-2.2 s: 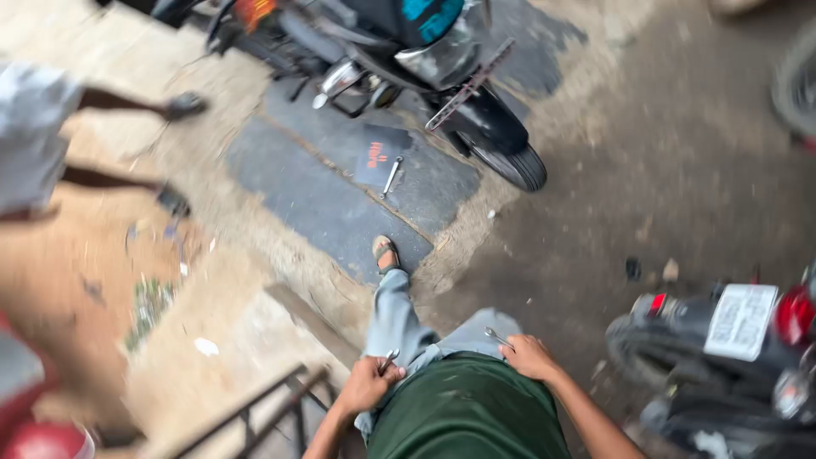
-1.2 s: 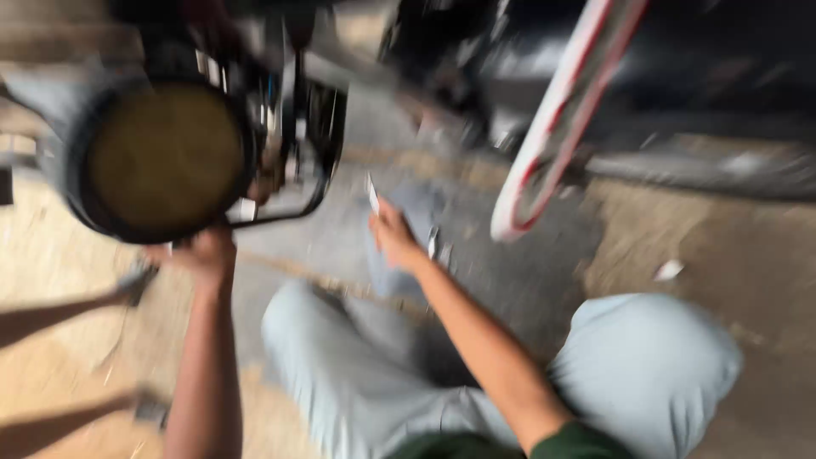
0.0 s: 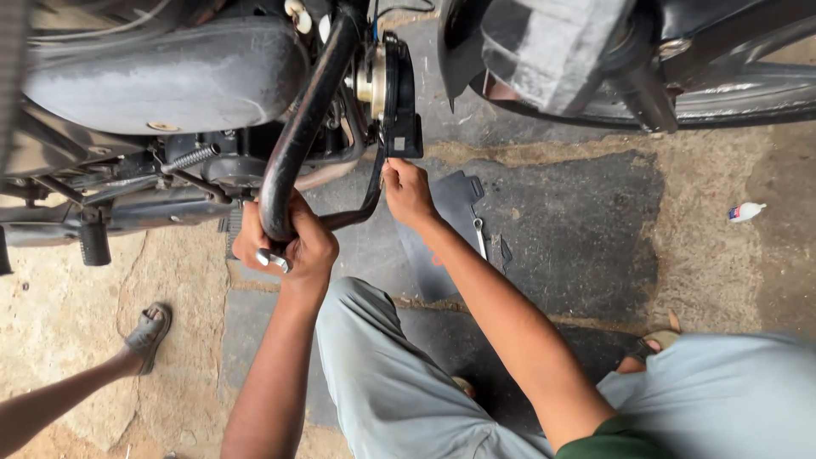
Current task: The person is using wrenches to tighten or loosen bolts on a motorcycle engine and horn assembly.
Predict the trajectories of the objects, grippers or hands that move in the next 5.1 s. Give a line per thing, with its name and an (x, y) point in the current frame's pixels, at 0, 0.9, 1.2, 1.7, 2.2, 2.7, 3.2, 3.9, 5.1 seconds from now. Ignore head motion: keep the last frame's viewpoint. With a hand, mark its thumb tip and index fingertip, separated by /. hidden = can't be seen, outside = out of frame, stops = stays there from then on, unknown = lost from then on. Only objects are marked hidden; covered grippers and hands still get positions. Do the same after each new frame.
double open-end wrench: hidden (432, 171) (509, 225) (544, 258) stops
small ring spanner: (272, 260) (278, 241) (368, 271) (412, 226) (373, 152) (372, 149) (377, 139) (381, 139) (389, 145)
small steel spanner: (272, 260) (278, 241) (356, 274) (356, 265) (289, 175) (281, 179) (278, 178) hidden hidden
left hand: (286, 190)/(285, 217) (288, 191)/(284, 208) (336, 262)/(370, 259) (374, 247)/(369, 254) (288, 210)/(302, 208) (293, 198)/(306, 206) (295, 195)/(310, 204) (303, 187)/(320, 201) (309, 187)/(315, 196)
right hand: (386, 165)/(391, 174) (436, 191)/(439, 169) (497, 226)/(505, 208) (426, 246)/(406, 238) (379, 158)/(371, 142) (375, 159)/(372, 162) (376, 155)/(377, 138) (375, 162)/(382, 137) (400, 142)/(399, 149)

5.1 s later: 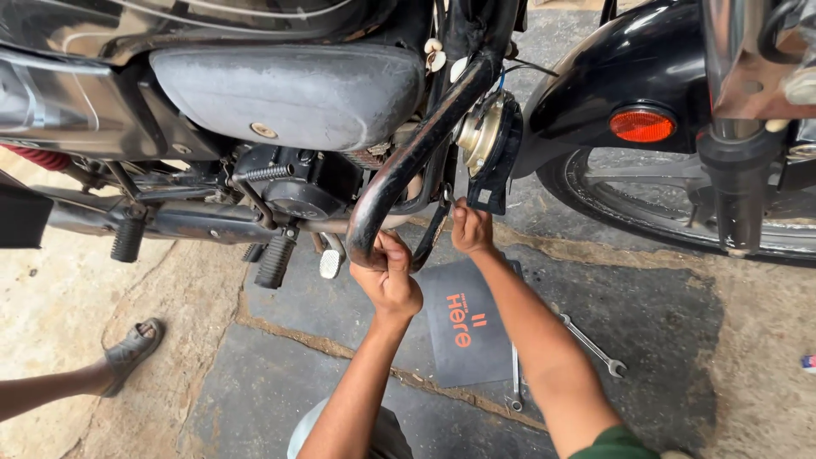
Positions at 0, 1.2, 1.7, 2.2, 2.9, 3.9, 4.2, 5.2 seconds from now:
small ring spanner: (450, 204) (439, 196) (506, 225) (474, 224) (452, 203) (460, 192) (491, 192) (467, 191)
left hand: (400, 240)/(399, 249) (393, 230)/(403, 240) (410, 247)/(407, 259) (407, 240)/(410, 269) (309, 288)/(338, 328) (429, 232)/(422, 272) (433, 223)/(421, 264) (414, 230)/(410, 271)
right hand: (463, 202)/(458, 209) (440, 211)/(437, 197) (513, 235)/(511, 231) (471, 236)/(476, 214) (446, 243)/(464, 199) (458, 222)/(472, 192) (491, 212)/(503, 185) (458, 223)/(478, 187)

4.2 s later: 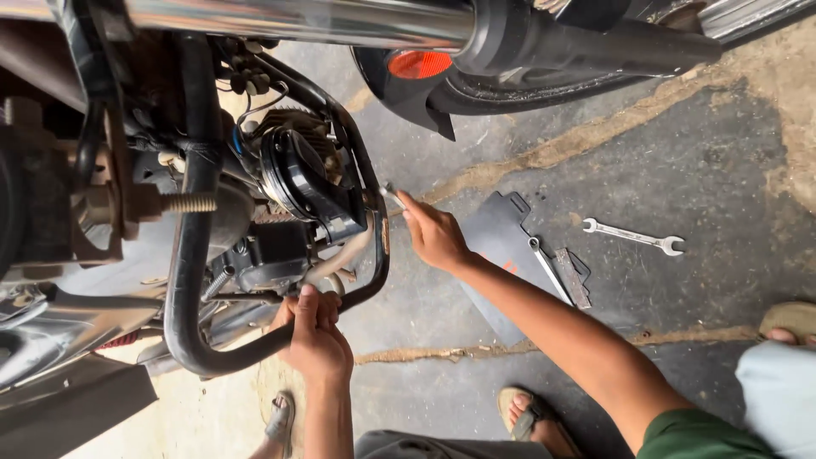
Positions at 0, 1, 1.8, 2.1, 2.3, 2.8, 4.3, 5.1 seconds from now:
small ring spanner: (395, 199) (368, 213) (363, 209) (357, 207) (357, 209) (372, 209) (364, 209) (377, 200)
left hand: (304, 289)/(308, 326) (300, 298)/(304, 334) (296, 295)/(300, 331) (291, 293)/(295, 328) (289, 294)/(292, 329) (291, 302)/(294, 340) (296, 294)/(303, 328) (291, 306)/(299, 340)
right hand: (407, 214)/(400, 189) (378, 243)/(375, 206) (375, 230)/(370, 207) (358, 228)/(363, 206) (361, 240)/(364, 208) (391, 233)/(379, 202) (375, 234)/(371, 209) (394, 215)/(379, 192)

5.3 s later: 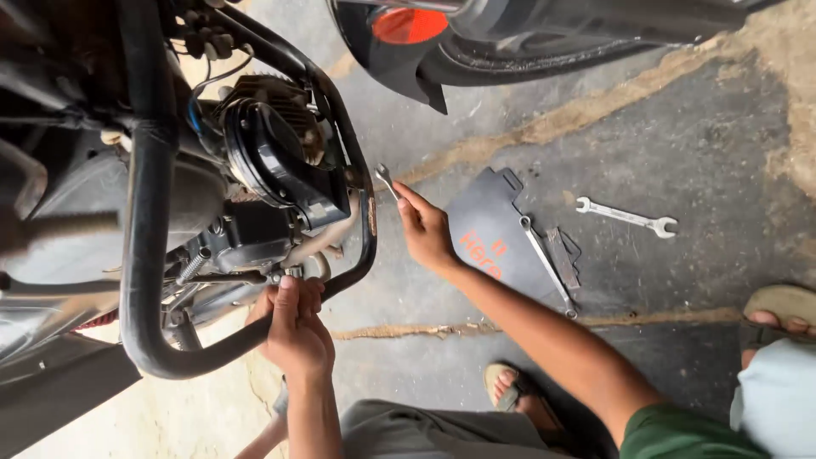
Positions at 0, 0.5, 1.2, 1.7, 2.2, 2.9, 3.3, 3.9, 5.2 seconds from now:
small ring spanner: (389, 184) (362, 192) (392, 156) (390, 171) (361, 179) (358, 132) (368, 171) (360, 171) (365, 181)
left hand: (284, 280)/(292, 316) (284, 276)/(293, 311) (283, 281)/(295, 310) (294, 271)/(304, 306) (291, 274)/(300, 309) (297, 278)/(305, 319) (299, 272)/(306, 309) (289, 270)/(299, 307) (283, 275)/(296, 313)
right hand: (397, 208)/(394, 188) (373, 208)/(365, 194) (417, 170)/(395, 151) (398, 188)/(395, 161) (371, 205)/(367, 171) (380, 149)/(363, 122) (390, 208)/(378, 171) (367, 208)/(366, 174) (377, 196)/(365, 169)

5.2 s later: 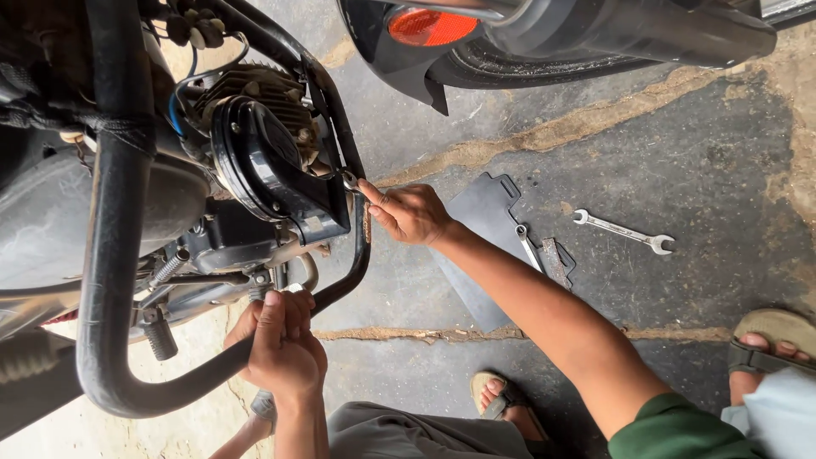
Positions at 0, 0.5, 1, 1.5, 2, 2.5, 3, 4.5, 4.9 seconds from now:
small ring spanner: (358, 190) (349, 184) (350, 181) (350, 185) (349, 189) (348, 201) (348, 215) (359, 190) (365, 188)
right hand: (371, 206)/(359, 178) (362, 214)/(360, 186) (352, 228)/(358, 191) (356, 228)/(360, 189) (358, 222)/(355, 186) (341, 208)/(351, 210) (316, 209)/(324, 217) (374, 217)/(368, 185) (393, 200)/(371, 180)

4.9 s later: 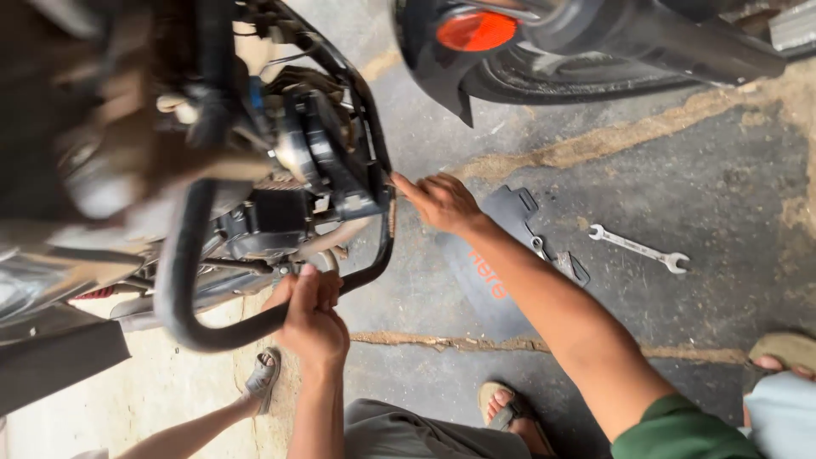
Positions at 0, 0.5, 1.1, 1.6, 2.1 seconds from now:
small ring spanner: (388, 180) hidden hidden (386, 196) hidden
left hand: (307, 271)/(308, 309) (320, 269)/(323, 309) (310, 276)/(314, 318) (302, 299)/(310, 334) (327, 285)/(337, 310)
right hand: (412, 193)/(394, 172) (394, 220)/(393, 211) (397, 220)/(395, 187) (404, 221)/(396, 188) (529, 236)/(529, 231)

